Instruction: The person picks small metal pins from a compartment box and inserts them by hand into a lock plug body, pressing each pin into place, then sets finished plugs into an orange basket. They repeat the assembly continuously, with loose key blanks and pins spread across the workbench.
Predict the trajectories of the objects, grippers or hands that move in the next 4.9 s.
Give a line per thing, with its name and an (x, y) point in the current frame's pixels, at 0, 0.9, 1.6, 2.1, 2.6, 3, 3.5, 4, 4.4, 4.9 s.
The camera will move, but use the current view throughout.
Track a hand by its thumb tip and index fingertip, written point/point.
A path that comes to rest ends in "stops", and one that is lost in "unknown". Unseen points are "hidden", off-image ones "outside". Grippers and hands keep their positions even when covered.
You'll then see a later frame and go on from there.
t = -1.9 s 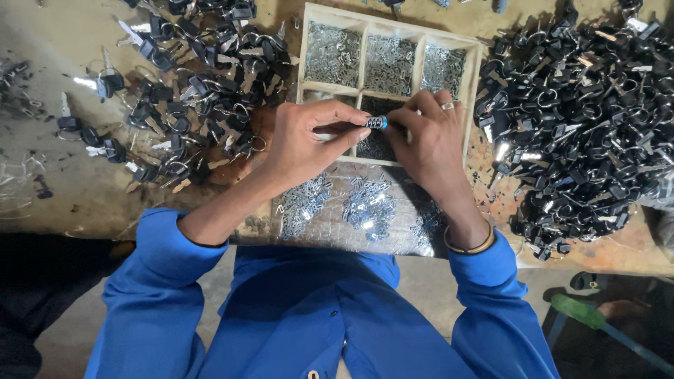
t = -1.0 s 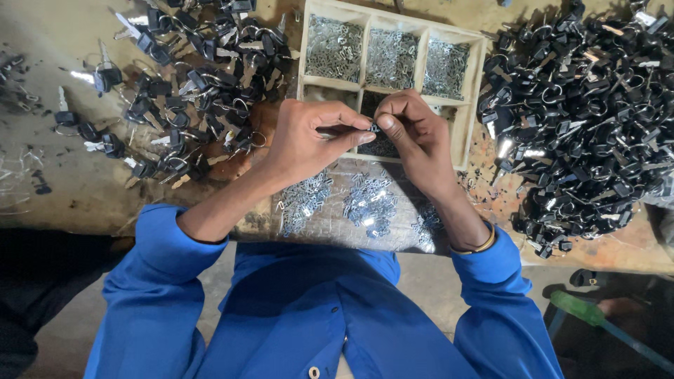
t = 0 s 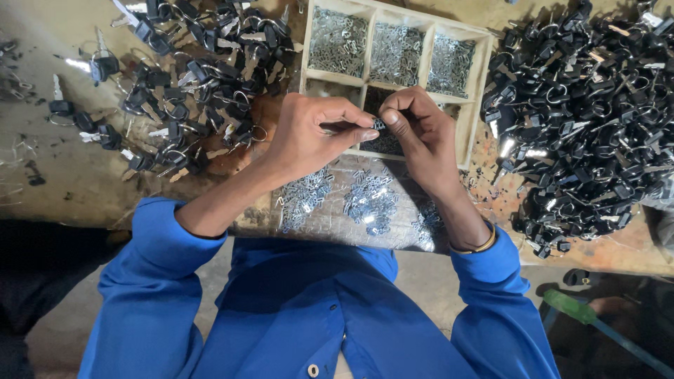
blue-capped metal lock plug: (378, 124) (377, 129) (379, 127) (383, 127) (381, 126) (379, 151) (339, 254) (344, 252) (342, 252) (328, 249)
left hand: (371, 132)/(371, 121) (370, 137)/(370, 126) (368, 136)/(371, 125) (369, 136)/(372, 127) (369, 134)/(370, 123) (366, 158)/(363, 148) (330, 263)/(325, 252) (333, 262)/(331, 249) (334, 262)/(333, 248) (320, 261)/(318, 249)
right hand: (386, 114)/(386, 116) (387, 135)/(381, 117) (389, 130)/(389, 118) (397, 127)/(396, 113) (456, 143)/(464, 140) (428, 203)/(440, 201) (383, 265)/(400, 248) (375, 268)/(380, 267) (351, 260)/(358, 255) (342, 257)/(347, 237)

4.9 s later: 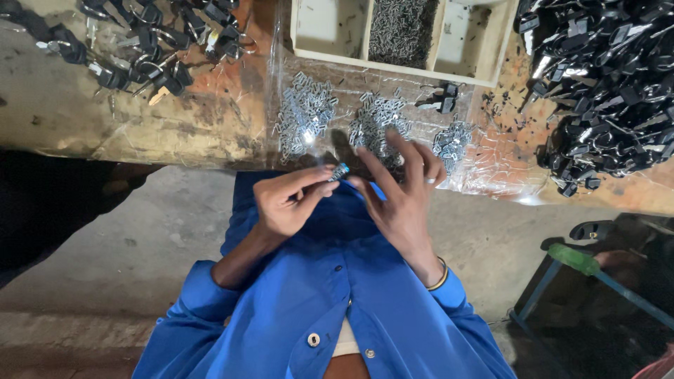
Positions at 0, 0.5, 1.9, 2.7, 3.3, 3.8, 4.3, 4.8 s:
blue-capped metal lock plug: (338, 173) (335, 173) (334, 171) (337, 171) (333, 173) (316, 167) (335, 173) (313, 167)
left hand: (330, 186)/(327, 172) (326, 185)/(323, 171) (327, 186)/(323, 173) (328, 186)/(324, 174) (326, 185)/(323, 174) (310, 183)/(304, 172) (328, 187)/(324, 174) (305, 182)/(300, 170)
right hand: (353, 181)/(360, 155) (353, 183)/(355, 170) (358, 186)/(366, 169) (351, 182)/(352, 176) (339, 183)/(341, 173) (340, 190)/(336, 179) (343, 183)/(346, 178) (333, 170)/(332, 146)

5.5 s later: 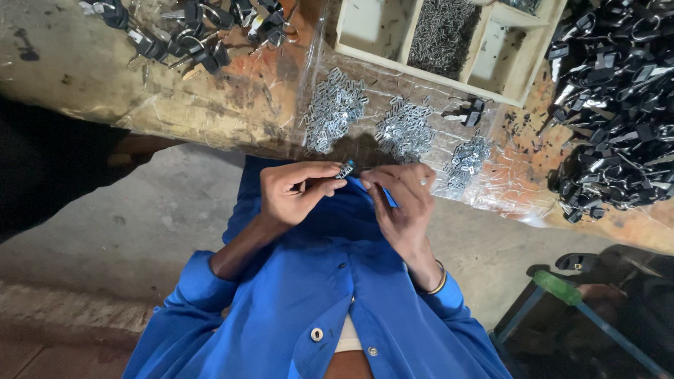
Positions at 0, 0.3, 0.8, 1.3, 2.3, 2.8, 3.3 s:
blue-capped metal lock plug: (344, 171) (349, 171) (353, 178) (346, 171) (350, 169) (355, 173) (372, 201)
left hand: (334, 182)/(334, 171) (338, 183)/(338, 169) (341, 188)/(342, 181) (331, 181)/(334, 171) (342, 183)/(340, 170) (343, 185)/(345, 179) (367, 207)/(371, 193)
right hand: (364, 182)/(365, 175) (354, 184)/(362, 166) (360, 191)/(362, 179) (367, 187)/(375, 164) (367, 184)/(371, 179) (356, 190)/(368, 178) (391, 188)/(396, 178)

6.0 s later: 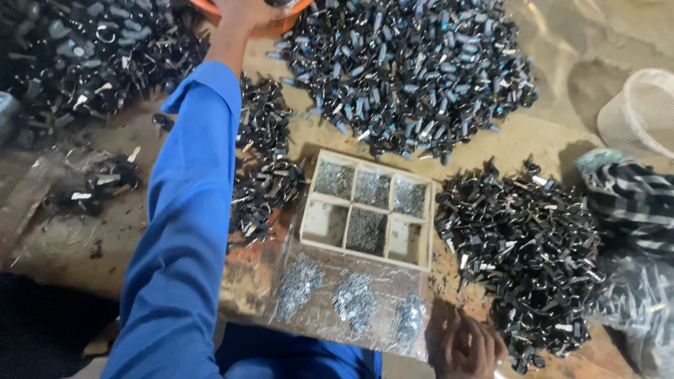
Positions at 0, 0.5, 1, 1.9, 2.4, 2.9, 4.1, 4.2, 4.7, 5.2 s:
orange plastic basket: hidden hidden hidden (214, 159) (204, 169) stops
black and white striped cloth: hidden hidden hidden (225, 201) (146, 137) (182, 109) (165, 145) stops
handful of blue-capped lock plugs: hidden hidden hidden hidden hidden hidden (241, 179) (235, 176) (254, 149) (402, 215)
right hand: (459, 320)/(466, 318) (456, 320)/(462, 317) (449, 318)/(457, 312) (441, 322)/(446, 321) (374, 283)/(373, 278) (249, 190)/(236, 121) (252, 199)/(217, 169) (245, 197)/(219, 168) (232, 164)/(228, 145) (380, 228)/(384, 209)

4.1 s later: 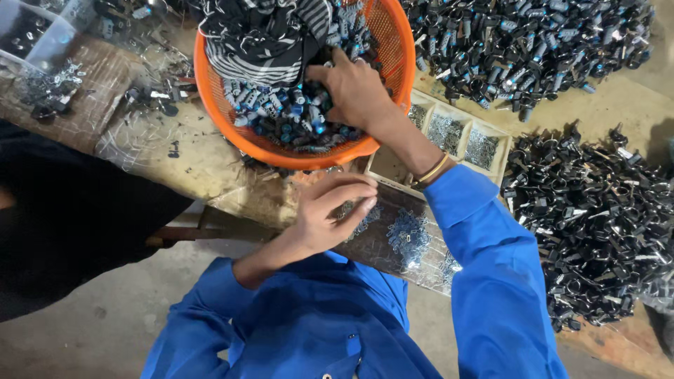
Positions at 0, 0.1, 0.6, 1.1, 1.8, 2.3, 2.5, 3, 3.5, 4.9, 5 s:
handful of blue-capped lock plugs: (326, 93) (324, 87) (367, 51) (501, 147) (488, 190) (487, 193) (487, 193) hidden hidden hidden hidden
handful of blue-capped lock plugs: hidden hidden hidden hidden hidden hidden hidden hidden hidden (395, 60) (422, 69)
left hand: (370, 197)/(370, 190) (378, 206)/(380, 194) (401, 197)/(407, 180) (462, 142)/(465, 125) (482, 148)/(490, 156) (438, 168)/(455, 165) (385, 176)/(405, 182) (301, 173)/(320, 180) (303, 173)/(320, 178) (375, 180)/(393, 199) (387, 175)/(403, 196)
right hand: (334, 116)/(308, 77) (330, 111)/(312, 75) (343, 64)/(345, 41) (473, 157)/(484, 137) (488, 202)/(493, 187) (504, 196)/(495, 186) (491, 196)/(491, 174) (456, 162)/(456, 147) (319, 147)/(334, 118) (399, 20)/(386, 36) (426, 24)/(409, 40)

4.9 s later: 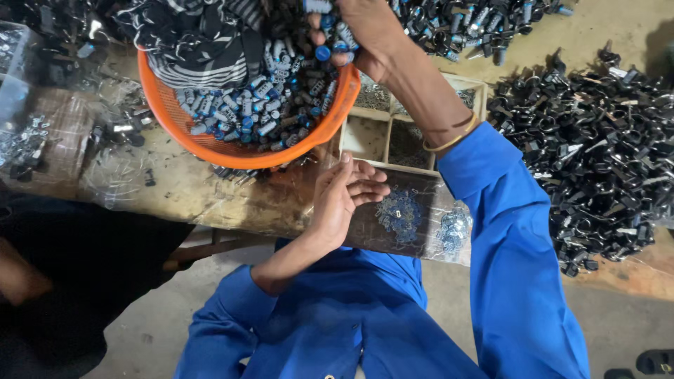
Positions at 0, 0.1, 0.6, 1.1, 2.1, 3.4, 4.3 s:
handful of blue-capped lock plugs: (332, 29) (360, 31) (462, 134) (463, 142) (476, 150) (461, 149) (457, 149)
left hand: (343, 158)/(367, 174) (353, 151)/(377, 169) (440, 102)/(451, 96) (451, 108)/(459, 113) (467, 177)/(469, 109) (439, 155)/(465, 124) (443, 165)/(463, 115)
right hand: outside/(315, 6) outside/(338, 4) (469, 96)/(467, 114) (468, 122)/(466, 127) (517, 114)/(500, 114) (489, 153)/(486, 131) (500, 115)/(487, 108)

